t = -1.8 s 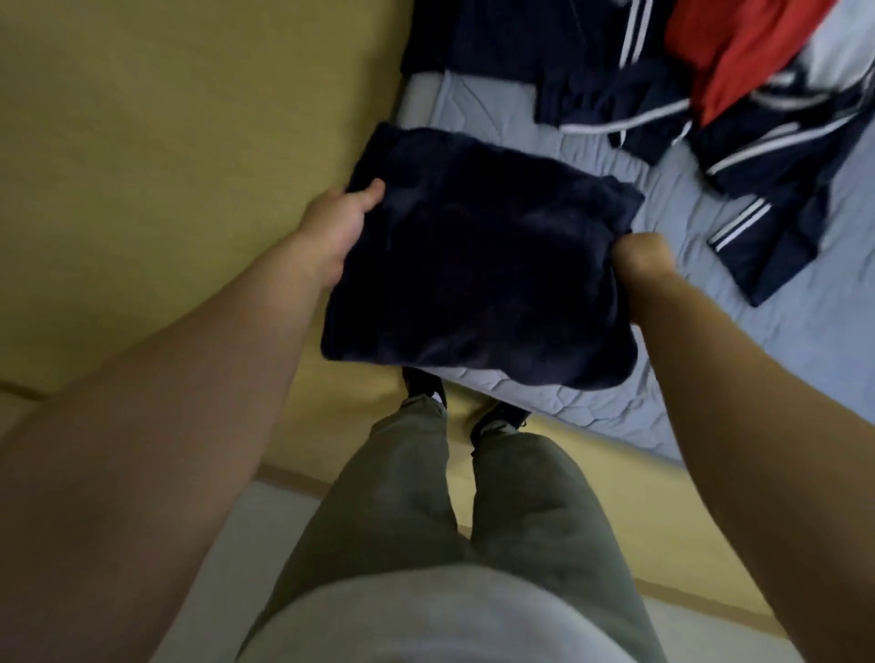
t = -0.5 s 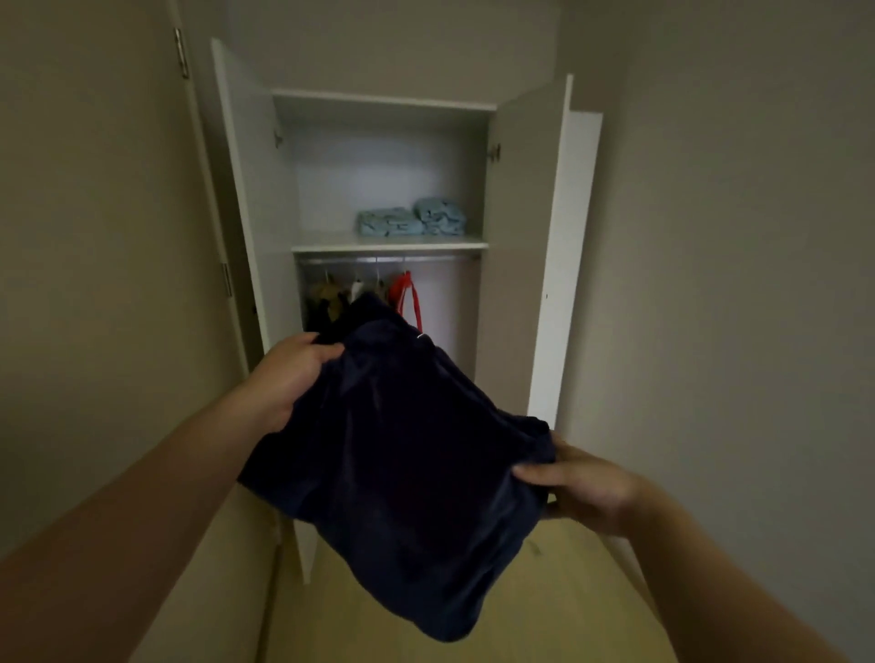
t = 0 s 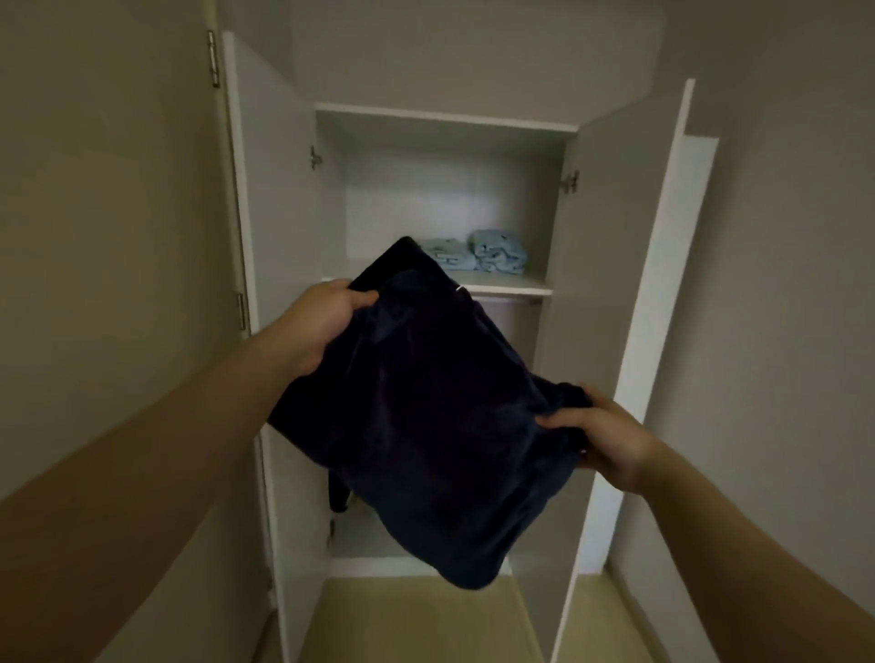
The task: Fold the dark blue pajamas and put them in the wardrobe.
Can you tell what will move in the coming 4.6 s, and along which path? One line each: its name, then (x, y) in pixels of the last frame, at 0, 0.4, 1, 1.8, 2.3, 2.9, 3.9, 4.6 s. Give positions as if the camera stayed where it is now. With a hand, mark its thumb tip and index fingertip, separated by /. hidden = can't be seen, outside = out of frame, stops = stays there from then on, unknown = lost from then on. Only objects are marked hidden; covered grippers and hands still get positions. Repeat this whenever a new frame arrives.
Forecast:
dark blue folded pajamas: (431, 413) (439, 340) (418, 257) (378, 204) (370, 246) (374, 246) (377, 242) (398, 224)
left hand: (378, 296)/(383, 293) (395, 253)/(398, 248) (376, 210)/(380, 205) (361, 165)/(360, 161) (375, 269)/(383, 252) (356, 274)/(363, 250) (358, 270)/(360, 251) (410, 237)/(415, 231)
right hand: (534, 426)/(539, 396) (507, 354)/(486, 333) (461, 257)/(449, 251) (413, 213)/(411, 202) (394, 241)/(384, 236) (386, 271)/(376, 256) (391, 265)/(383, 259) (430, 228)/(427, 224)

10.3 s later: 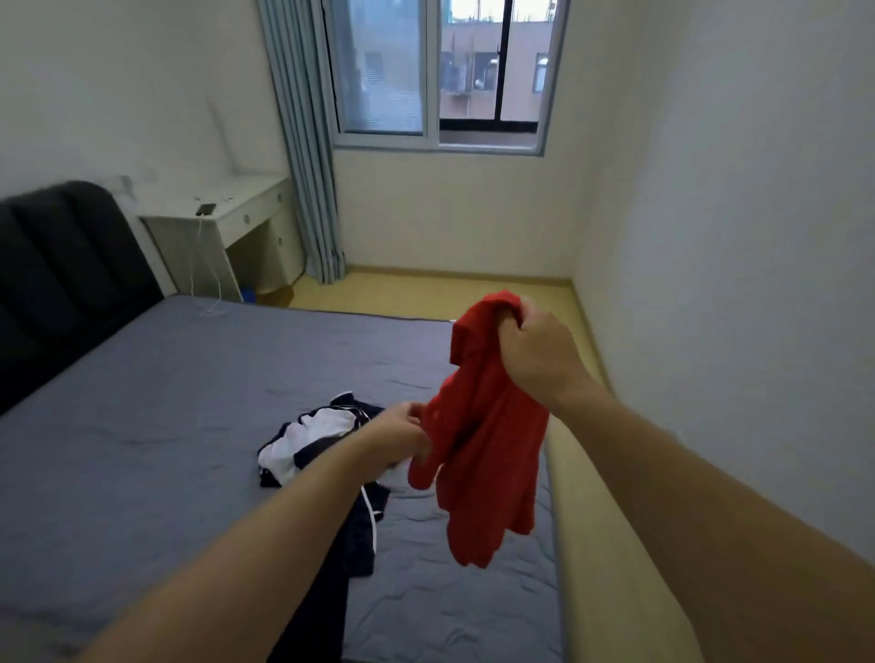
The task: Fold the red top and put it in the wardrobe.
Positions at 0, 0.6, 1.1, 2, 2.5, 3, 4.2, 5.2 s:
red polo top: (485, 431) (492, 441) (482, 397) (450, 458) (499, 479) (464, 428) (469, 446) (466, 464)
left hand: (426, 461)/(441, 431) (433, 306)/(426, 313) (401, 295)/(396, 286) (473, 373)/(484, 351) (463, 352)/(486, 329) (459, 291)/(452, 308) (387, 334)/(401, 328) (357, 337)/(366, 330)
right hand: (502, 305)/(495, 306) (584, 367)/(582, 378) (596, 365)/(587, 370) (472, 370)/(489, 365) (481, 371)/(480, 354) (500, 338)/(503, 349) (569, 388)/(571, 394) (559, 426)/(541, 437)

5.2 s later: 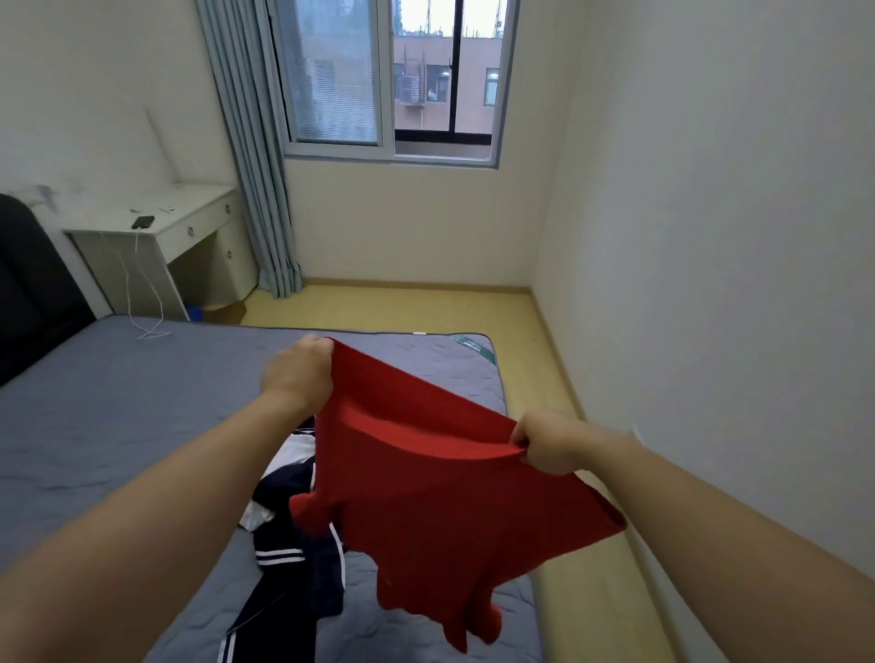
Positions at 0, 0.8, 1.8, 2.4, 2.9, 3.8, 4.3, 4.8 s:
red polo top: (437, 492) (448, 493) (425, 462) (442, 414) (477, 352) (454, 465) (440, 563) (435, 600)
left hand: (315, 368)/(325, 359) (289, 384)/(324, 375) (286, 372)/(309, 366) (329, 332)/(334, 337) (375, 302)/(386, 299) (359, 522)/(375, 517) outside outside
right hand: (532, 452)/(515, 465) (558, 442)/(550, 447) (570, 401)/(577, 390) (559, 369)/(562, 373) (548, 300)/(539, 306) (535, 508)/(529, 507) outside outside

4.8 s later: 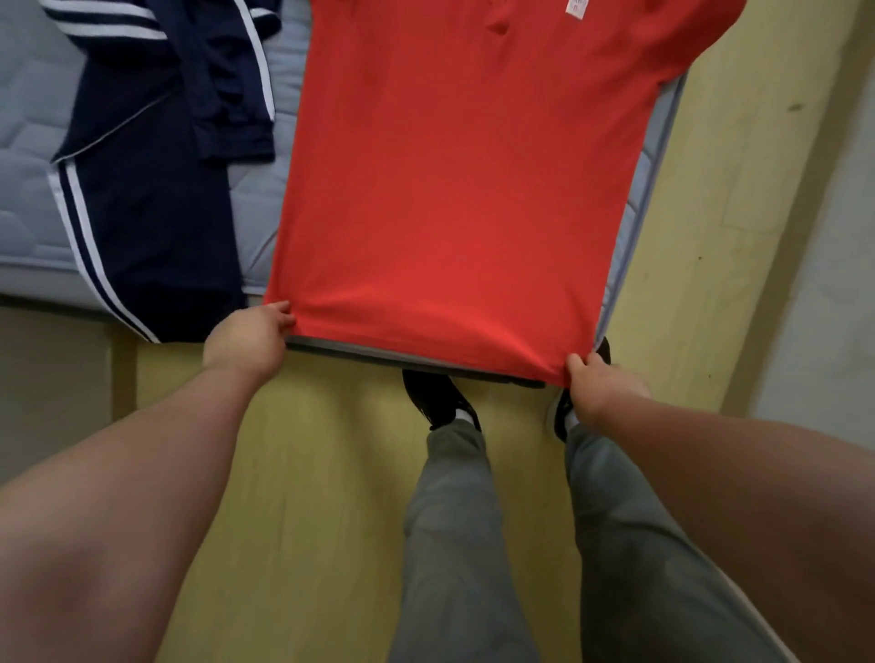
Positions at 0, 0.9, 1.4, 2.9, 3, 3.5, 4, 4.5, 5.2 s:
red polo top: (458, 171) (552, 52) (568, 47) (497, 45) (480, 69) (463, 91) (452, 115) (445, 123) (433, 125)
left hand: (275, 331)/(293, 318) outside outside (657, 110)/(650, 78) (639, 78)/(624, 86) (539, 87)/(546, 105) outside outside outside
right hand: (592, 395)/(580, 371) outside (725, 41)/(728, 47) outside/(590, 7) outside outside outside outside outside

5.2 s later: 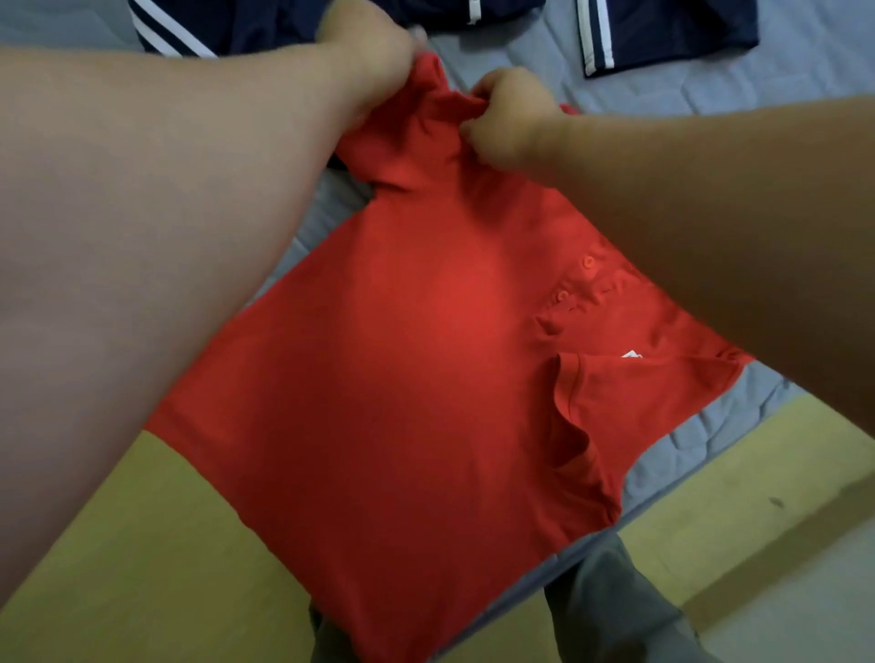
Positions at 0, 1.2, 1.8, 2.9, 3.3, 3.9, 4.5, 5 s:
red polo top: (431, 349) (446, 383) (481, 397) (514, 368) (554, 336) (451, 403) (414, 414) (412, 414)
left hand: (424, 27)/(410, 56) (401, 226)/(404, 210) (479, 237)/(461, 213) (574, 119)/(565, 130) (616, 47)/(646, 30) (333, 293)/(360, 287) (269, 389)/(283, 361) (304, 453)/(296, 469)
right hand: (473, 122)/(468, 117) (537, 155)/(499, 161) (597, 265)/(571, 243) (723, 325)/(729, 320) (845, 270)/(816, 256) (511, 495)/(524, 489) (439, 559)/(429, 533) (414, 538)/(404, 513)

